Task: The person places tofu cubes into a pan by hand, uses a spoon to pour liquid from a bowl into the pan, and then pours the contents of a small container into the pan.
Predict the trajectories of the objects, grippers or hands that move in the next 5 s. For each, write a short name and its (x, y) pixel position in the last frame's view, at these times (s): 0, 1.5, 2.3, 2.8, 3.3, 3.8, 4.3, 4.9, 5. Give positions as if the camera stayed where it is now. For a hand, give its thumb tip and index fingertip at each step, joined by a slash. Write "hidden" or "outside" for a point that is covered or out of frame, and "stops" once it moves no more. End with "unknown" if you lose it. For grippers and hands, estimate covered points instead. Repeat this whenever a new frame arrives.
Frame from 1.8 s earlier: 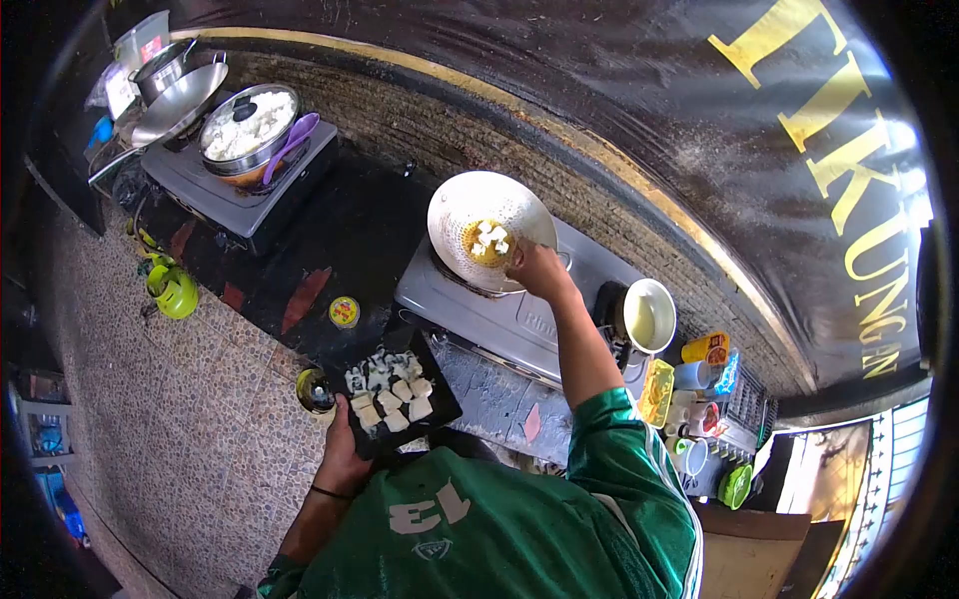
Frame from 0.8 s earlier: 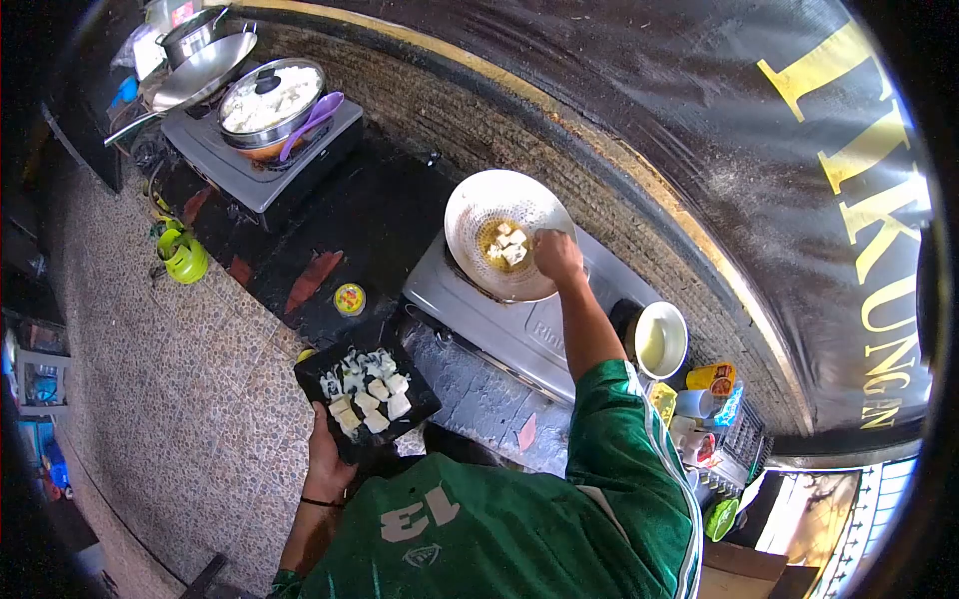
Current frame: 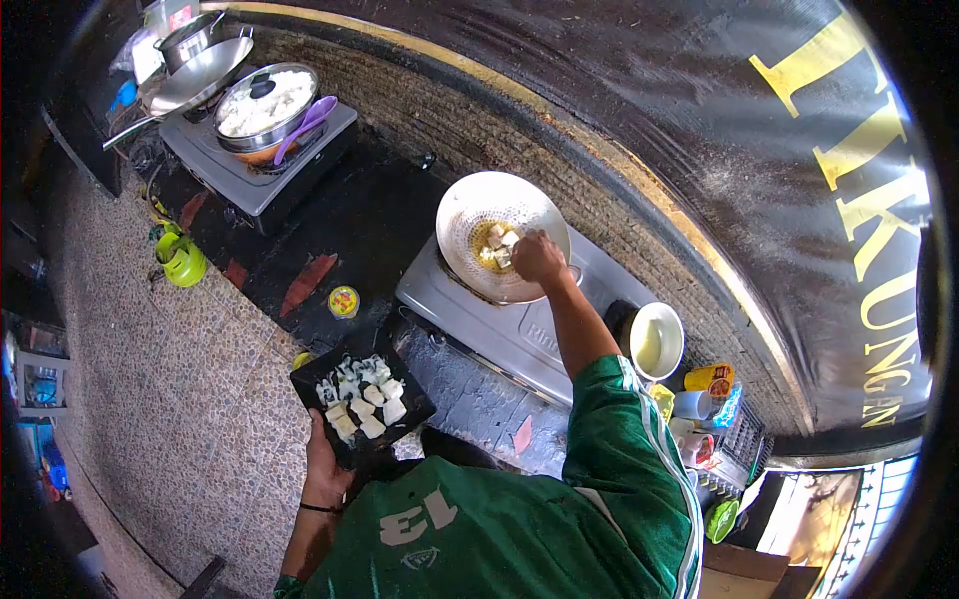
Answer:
black square plate: (361, 397) (346, 402) (337, 412) (341, 405) (336, 413) (336, 414) (342, 399) (375, 413) (376, 414)
handful of white tofu cubes: (509, 249) (497, 237) (469, 233) (474, 232) (473, 236) (477, 235) hidden hidden hidden
left hand: (312, 406)/(349, 398) (297, 412)/(333, 401) (293, 427)/(325, 413) (296, 420)/(329, 406) (290, 428)/(322, 412) (288, 430)/(322, 415) (291, 409)/(326, 397) (321, 399)/(366, 401) (322, 400)/(368, 404)
right hand: (519, 257)/(520, 254) (497, 249)/(511, 246) (481, 230)/(483, 227) (489, 226)/(475, 222) (480, 231)/(476, 230) (483, 231)/(485, 229) (532, 231)/(544, 208) (402, 418)/(396, 394) (398, 421)/(395, 401)

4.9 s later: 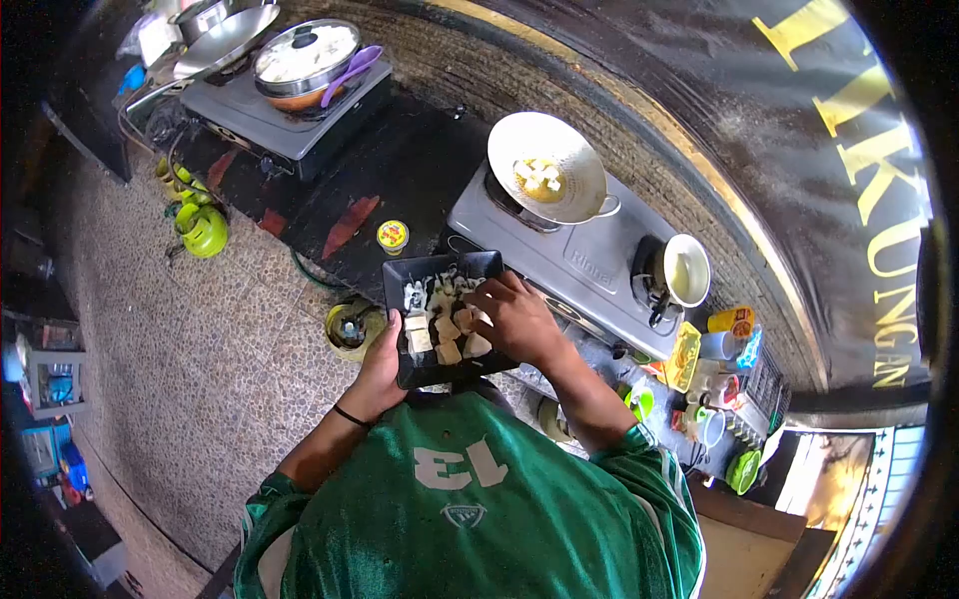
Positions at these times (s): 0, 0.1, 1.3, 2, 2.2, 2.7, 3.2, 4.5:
right hand: (475, 323)/(468, 300) (471, 327)/(467, 308) (465, 323)/(458, 301) (426, 333)/(419, 315) (420, 336)/(419, 323) (420, 327)/(423, 309) (426, 324)/(427, 309) (415, 322)/(416, 302)

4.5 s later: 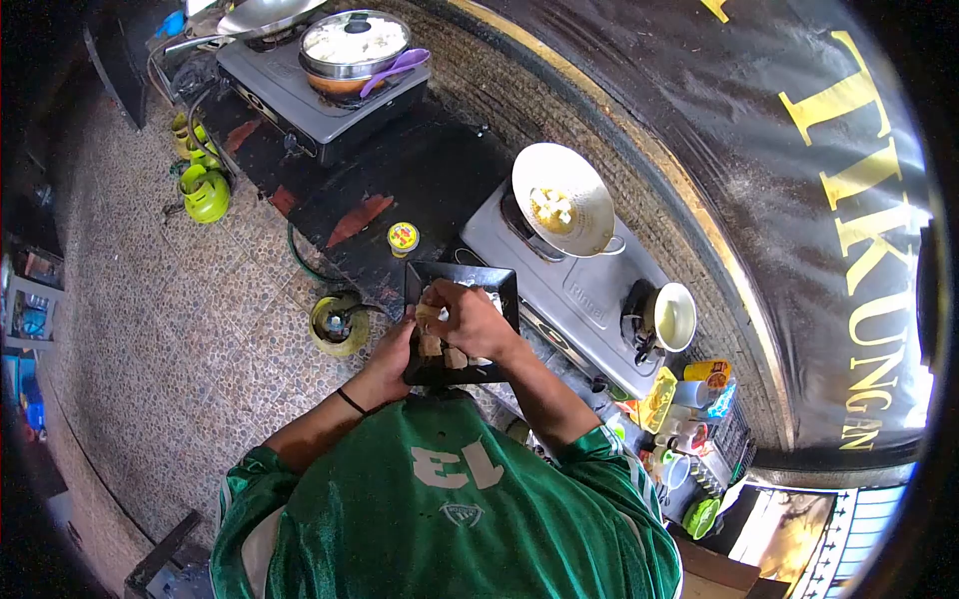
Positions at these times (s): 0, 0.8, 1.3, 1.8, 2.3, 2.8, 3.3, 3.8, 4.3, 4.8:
right hand: (425, 323)/(428, 304) (417, 317)/(418, 304) (415, 318)/(418, 310) (423, 311)/(433, 297) (433, 325)/(438, 315) (456, 331)/(457, 317) (463, 325)/(461, 307) (499, 308)/(501, 297) (461, 313)/(469, 301) (456, 303)/(467, 292)

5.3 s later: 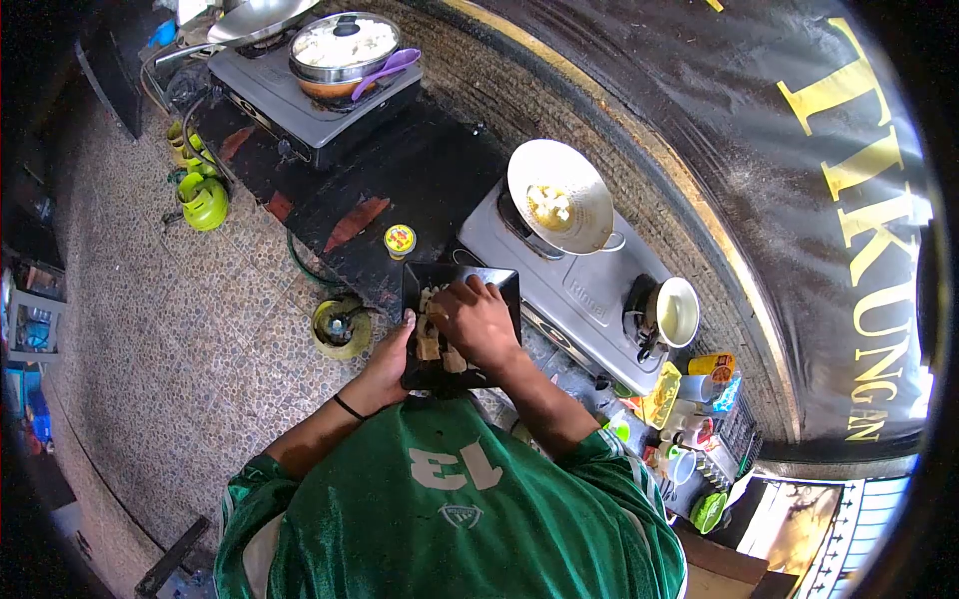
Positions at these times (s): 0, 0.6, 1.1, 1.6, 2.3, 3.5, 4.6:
black square plate: (460, 326) (460, 332) (461, 332) (463, 333) (460, 321) (455, 321) (449, 307)
handful of white tofu cubes: (430, 308) (430, 310) (436, 313) (418, 312) (419, 300) (571, 223) (550, 199)
right hand: (438, 322)/(441, 301) (435, 326)/(440, 308) (428, 322)/(439, 300) (417, 323)/(424, 305) (428, 309)/(419, 289) (570, 228)/(574, 219) (556, 213)/(558, 210)

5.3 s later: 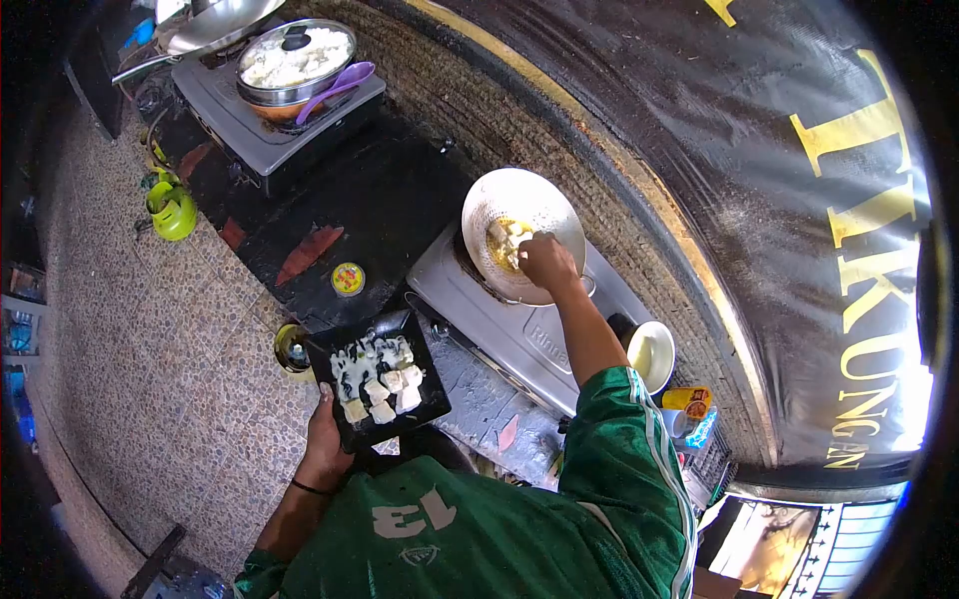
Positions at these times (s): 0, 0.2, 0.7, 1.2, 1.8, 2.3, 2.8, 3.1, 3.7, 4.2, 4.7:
black square plate: (376, 380) (373, 382) (371, 385) (386, 376) (371, 375) (355, 368) (368, 377) (373, 383) (380, 385) (385, 374) (368, 359)
handful of white tofu cubes: hidden hidden hidden hidden hidden (379, 378) (375, 387) (371, 391) (380, 381) (389, 372) (546, 236)
left hand: (326, 381)/(358, 373) (321, 384)/(355, 376) (322, 389)/(353, 380) (328, 373)/(366, 370) (313, 365)/(356, 366) (295, 359)/(343, 360) (309, 367)/(354, 365) (318, 372)/(361, 368) (327, 378)/(366, 375) (334, 369)/(371, 365) (316, 369)/(349, 357)
right hand: (524, 261)/(523, 256) (523, 262)/(522, 260) (535, 249)/(537, 244) (436, 371)/(429, 341) (391, 394)/(390, 365) (382, 386)/(376, 364) (370, 398)/(384, 380) (368, 399)/(384, 384) (371, 402)/(378, 386) (394, 380)/(393, 363) (543, 237)/(546, 227)

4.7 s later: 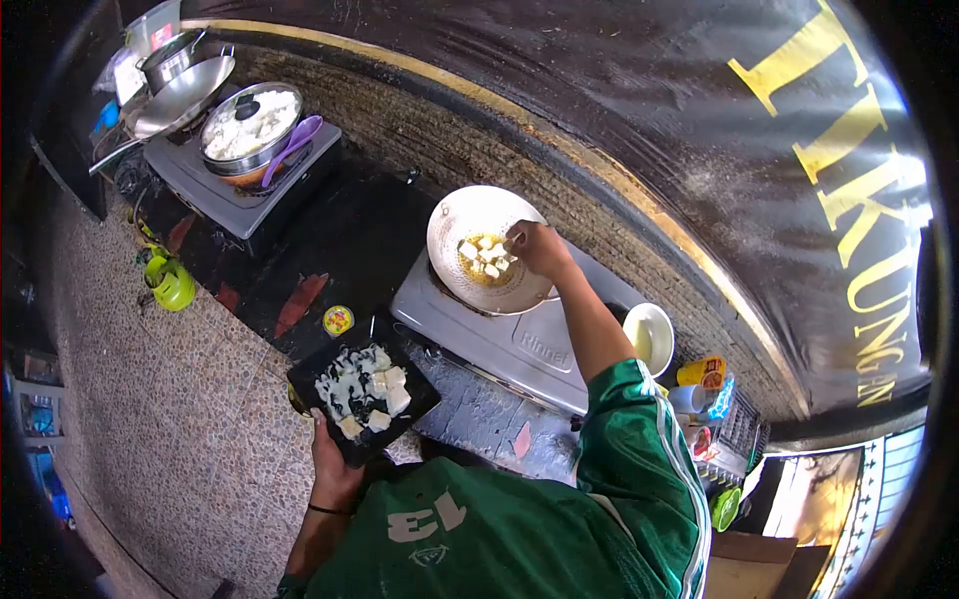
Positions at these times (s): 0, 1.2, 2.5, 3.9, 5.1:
black square plate: (363, 391) (346, 406) (338, 423) (375, 411) (383, 407)
handful of white tofu cubes: (511, 244) (504, 246) (486, 269) hidden hidden
left hand: (316, 407)/(346, 392) (307, 432)/(329, 411) (300, 449)/(324, 428) (322, 413)/(360, 407) (325, 407)/(370, 407)
right hand: (507, 246)/(510, 236) (504, 251)/(505, 241) (497, 281)/(490, 283) (367, 456)/(349, 426) (363, 456)/(351, 430)

